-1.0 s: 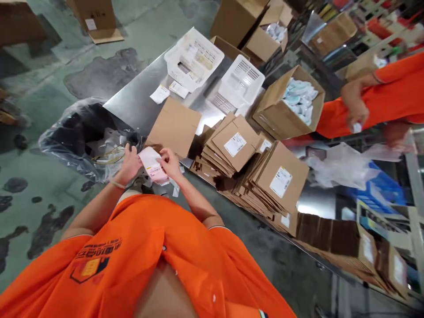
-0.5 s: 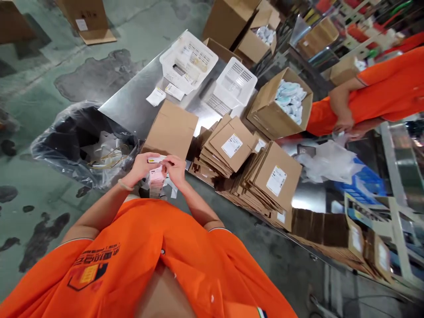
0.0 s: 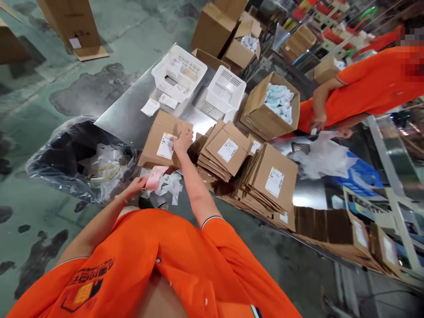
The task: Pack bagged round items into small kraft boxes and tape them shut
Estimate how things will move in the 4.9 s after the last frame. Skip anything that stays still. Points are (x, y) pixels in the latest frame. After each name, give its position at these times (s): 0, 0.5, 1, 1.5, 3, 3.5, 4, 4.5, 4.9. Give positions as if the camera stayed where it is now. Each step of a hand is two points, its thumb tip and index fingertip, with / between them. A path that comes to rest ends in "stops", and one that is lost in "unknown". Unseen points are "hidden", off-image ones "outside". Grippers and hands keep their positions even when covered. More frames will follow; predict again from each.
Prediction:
flat kraft box: (164, 140) (167, 142) (228, 148) (226, 149) (226, 149) hidden hidden hidden hidden
flat kraft box: hidden hidden (167, 140) (167, 140) (167, 142) (224, 145) stops
strip of shipping labels on pink backing: (155, 178) (147, 167) (156, 172) (155, 186) (147, 168) (155, 170) (152, 177) (153, 182) (157, 176)
white shipping label: (166, 146) (167, 145) (224, 151) (224, 152) (224, 152) hidden hidden hidden hidden
white shipping label: hidden hidden hidden (153, 179) (166, 147) (221, 148) stops
white shipping label: hidden hidden hidden hidden hidden hidden (149, 169) (147, 173) (165, 149)
left hand: (154, 178)/(152, 182) (147, 161)/(146, 152) (160, 177)/(157, 163) (153, 171)/(147, 161) (146, 161)/(146, 153) (158, 176)/(156, 162) (144, 163)/(137, 154) (152, 177)/(149, 168) (163, 180)/(160, 178)
right hand: (172, 137)/(177, 129) (180, 150)/(183, 148) (218, 153)/(221, 152) (152, 168)/(155, 167) (180, 151)/(184, 148) (212, 152)/(216, 148) (153, 169)/(153, 163) (152, 173)/(149, 171) (173, 140)/(172, 141)

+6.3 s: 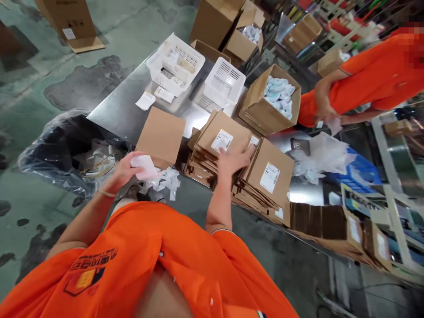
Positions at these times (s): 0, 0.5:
strip of shipping labels on pink backing: (144, 167) (147, 180)
left hand: (146, 169)/(144, 155) (133, 157)/(128, 150)
right hand: (212, 145)/(221, 140) (144, 164)/(148, 160)

